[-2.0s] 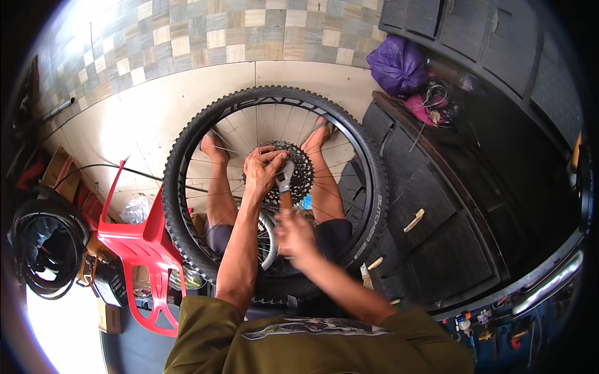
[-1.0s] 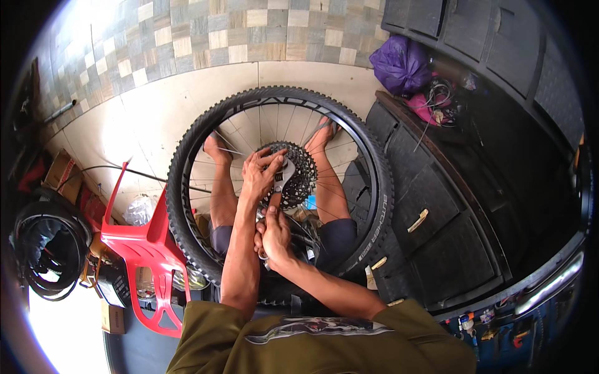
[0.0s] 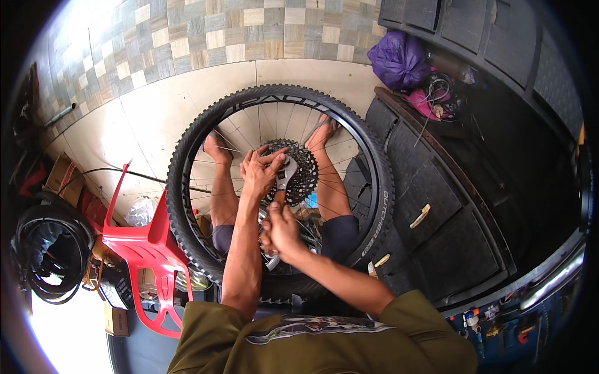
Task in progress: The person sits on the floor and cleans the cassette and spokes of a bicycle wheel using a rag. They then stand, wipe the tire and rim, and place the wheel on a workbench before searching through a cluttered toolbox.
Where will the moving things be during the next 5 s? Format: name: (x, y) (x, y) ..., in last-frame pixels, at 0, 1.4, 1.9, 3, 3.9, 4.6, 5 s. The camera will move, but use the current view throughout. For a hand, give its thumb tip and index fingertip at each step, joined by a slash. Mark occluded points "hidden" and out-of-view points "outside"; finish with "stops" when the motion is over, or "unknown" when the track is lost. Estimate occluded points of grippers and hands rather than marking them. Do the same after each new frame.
adjustable wrench with orange handle: (281, 192) (309, 180) (302, 186) (322, 172) (293, 191) (310, 184) (284, 191)
left hand: (282, 155)/(280, 149) (280, 160)/(279, 152) (282, 158)/(279, 150) (289, 170)/(285, 161) (287, 157)/(283, 149) stops
right hand: (273, 202)/(269, 211) (318, 185)/(314, 195) (305, 194)/(300, 205) (335, 172)/(330, 180) (288, 206)/(283, 210) (322, 191)/(318, 202) (280, 202)/(274, 210)

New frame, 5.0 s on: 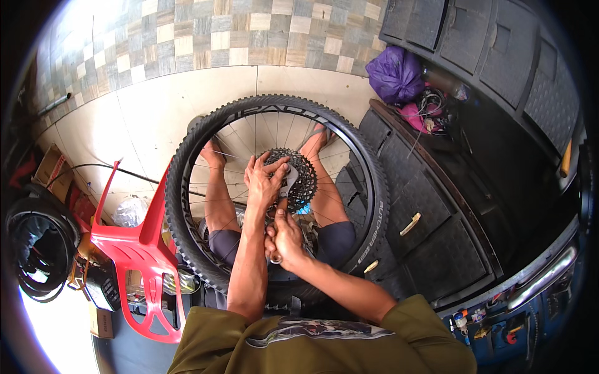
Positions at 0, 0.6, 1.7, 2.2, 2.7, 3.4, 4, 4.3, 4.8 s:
bicycle wheel with cassette: (278, 196) (272, 197) (274, 196) (271, 193) (271, 195) (270, 188) (279, 165) (295, 145) (383, 91)
adjustable wrench with orange handle: (284, 198) (315, 186) (313, 184) (304, 190) (299, 195) (369, 180) (475, 305) (470, 312) (532, 293)
left hand: (286, 167)/(285, 158) (285, 170)/(284, 163) (281, 169)/(278, 163) (278, 166)/(278, 163) (276, 165)/(278, 163) (285, 155)/(276, 143) (305, 211)/(310, 200) (320, 148)/(309, 169) (442, 88)/(419, 89)
right hand: (279, 209)/(272, 216) (324, 189)/(326, 203) (323, 184)/(321, 199) (317, 195)/(317, 210) (310, 202)/(308, 218) (370, 184)/(365, 197) (458, 329)/(453, 318) (456, 331)/(450, 327) (517, 306)/(525, 299)

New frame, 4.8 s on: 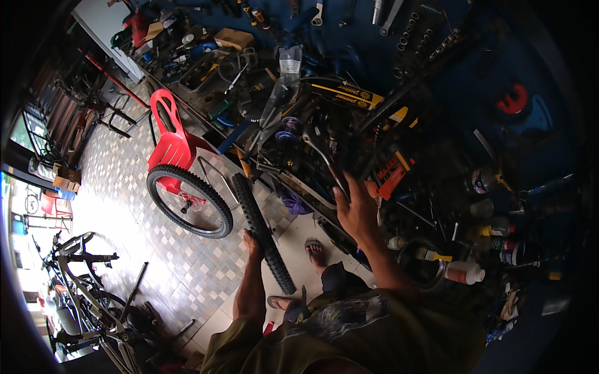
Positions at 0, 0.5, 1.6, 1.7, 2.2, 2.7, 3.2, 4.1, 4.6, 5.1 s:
bicycle wheel with cassette: (264, 234) (278, 219) (280, 213) stops
adjustable wrench with orange handle: (331, 165) (322, 147) (332, 167) stops
bicycle wheel with red brake rotor: (189, 202) (189, 202) (189, 202) (189, 202) (189, 202) (189, 202) (186, 202) (181, 238) (219, 275) (218, 272)
left hand: (242, 229)/(253, 228) (262, 213)/(271, 215) (295, 283)/(297, 287) (295, 282)/(296, 289) (250, 293)/(265, 302) (230, 266)/(230, 262) (197, 186)/(197, 183) (174, 248)/(176, 241) (201, 292)/(197, 285) (208, 278)/(192, 269)
right hand: (338, 189)/(343, 172) (331, 170)/(336, 151) (361, 253)/(370, 243) (349, 237)/(355, 226) (324, 206)/(334, 197) (304, 252)/(310, 257) (304, 309)/(309, 288) (298, 317)/(304, 308) (344, 326)/(347, 319) (333, 334)/(340, 327)

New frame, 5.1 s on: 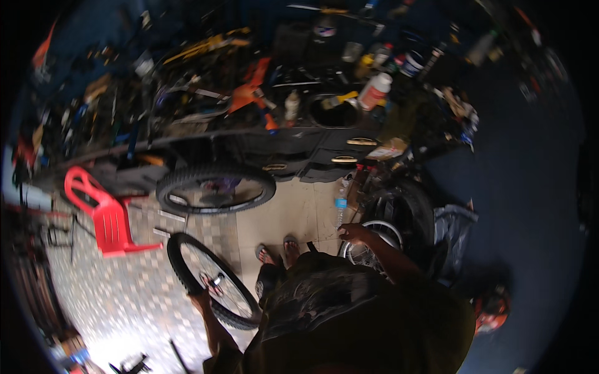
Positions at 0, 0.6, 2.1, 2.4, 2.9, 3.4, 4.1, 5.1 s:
bicycle wheel with red brake rotor: (214, 281) (229, 277) (239, 308) (236, 299) (245, 282) (243, 274) (243, 275) (232, 290)
large olive green rag: (401, 120) (418, 119) (328, 240) (332, 243) (349, 176) (462, 95) (403, 89) (403, 89)
left hand: (206, 286)/(189, 291) (226, 295)/(198, 289) (252, 319)/(235, 328) (254, 310)/(236, 322) (246, 294)/(231, 301) (247, 283)/(229, 290) (247, 288)/(227, 293) (229, 294)/(208, 297)
right hand: (338, 237)/(338, 229) (407, 130)/(414, 133) (345, 206)/(344, 197) (320, 206)/(306, 203) (362, 178)/(353, 146) (469, 72)/(475, 77) (437, 111)/(442, 114) (390, 158)/(389, 151)

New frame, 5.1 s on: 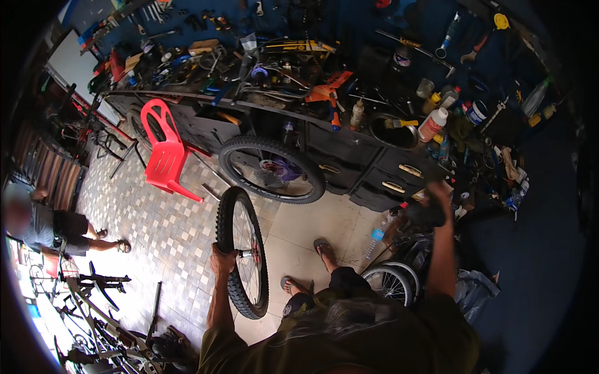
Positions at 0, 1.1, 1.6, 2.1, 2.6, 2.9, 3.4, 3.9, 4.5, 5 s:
bicycle wheel with red brake rotor: (242, 252) (216, 195) (220, 176) (220, 184) (222, 184) (217, 176) (217, 179) (214, 177) (214, 181) (217, 173)
small dark olive rag: (426, 210) (322, 235) (360, 214) (372, 200) (303, 174) (290, 165) (317, 212) (302, 173) (304, 205) (291, 162)
left hand: (238, 252)/(218, 245) (150, 277)/(142, 258) (156, 255)/(140, 232) (158, 248)/(142, 222) (155, 238)/(139, 212) (153, 235)/(135, 205) (156, 225)/(131, 197) (147, 216)/(126, 188) (149, 228)/(125, 196) (145, 214)/(113, 185)
right hand: (430, 185)/(432, 180) (322, 212)/(313, 211) (361, 199)/(360, 197) (372, 187)/(364, 173) (321, 179)/(292, 176) (307, 176)/(281, 167) (307, 193)/(288, 181) (313, 184)/(298, 175) (291, 177)/(282, 179) (299, 176)/(282, 164)

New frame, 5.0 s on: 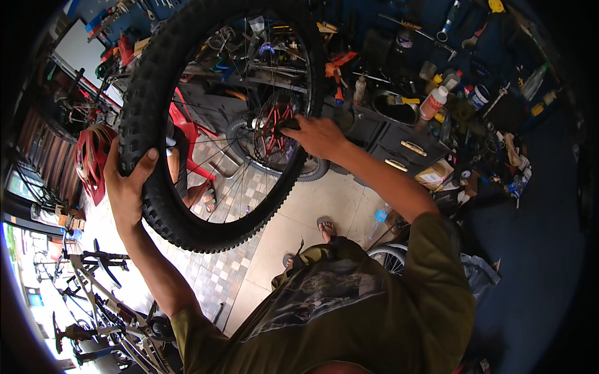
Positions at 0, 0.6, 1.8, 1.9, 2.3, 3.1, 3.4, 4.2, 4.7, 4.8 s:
bicycle wheel with red brake rotor: (223, 122) (220, 125) (219, 125) (221, 123) (219, 127) (217, 126) (218, 124) (213, 135) (226, 198) (235, 210)
small dark olive rag: (292, 126) (319, 165) (297, 171) (305, 163) (290, 127) (295, 162) (304, 159) (308, 182) (329, 208) (352, 217)
left hand: (153, 152)/(126, 134) (148, 160)/(128, 145) (151, 149)/(128, 134) (152, 148)/(130, 133) (152, 150)/(133, 134) (154, 154)/(134, 137) (156, 150)/(135, 131) (159, 163)/(139, 143) (190, 208)/(176, 175) (220, 209)/(210, 177)
right hand: (300, 139)/(284, 128) (315, 138)/(309, 143) (287, 153)/(275, 147) (294, 151)/(282, 138) (299, 143)/(287, 132) (292, 140)/(289, 140) (292, 145)/(282, 138) (304, 162)/(297, 159) (321, 204)/(321, 192) (342, 212)/(342, 201)

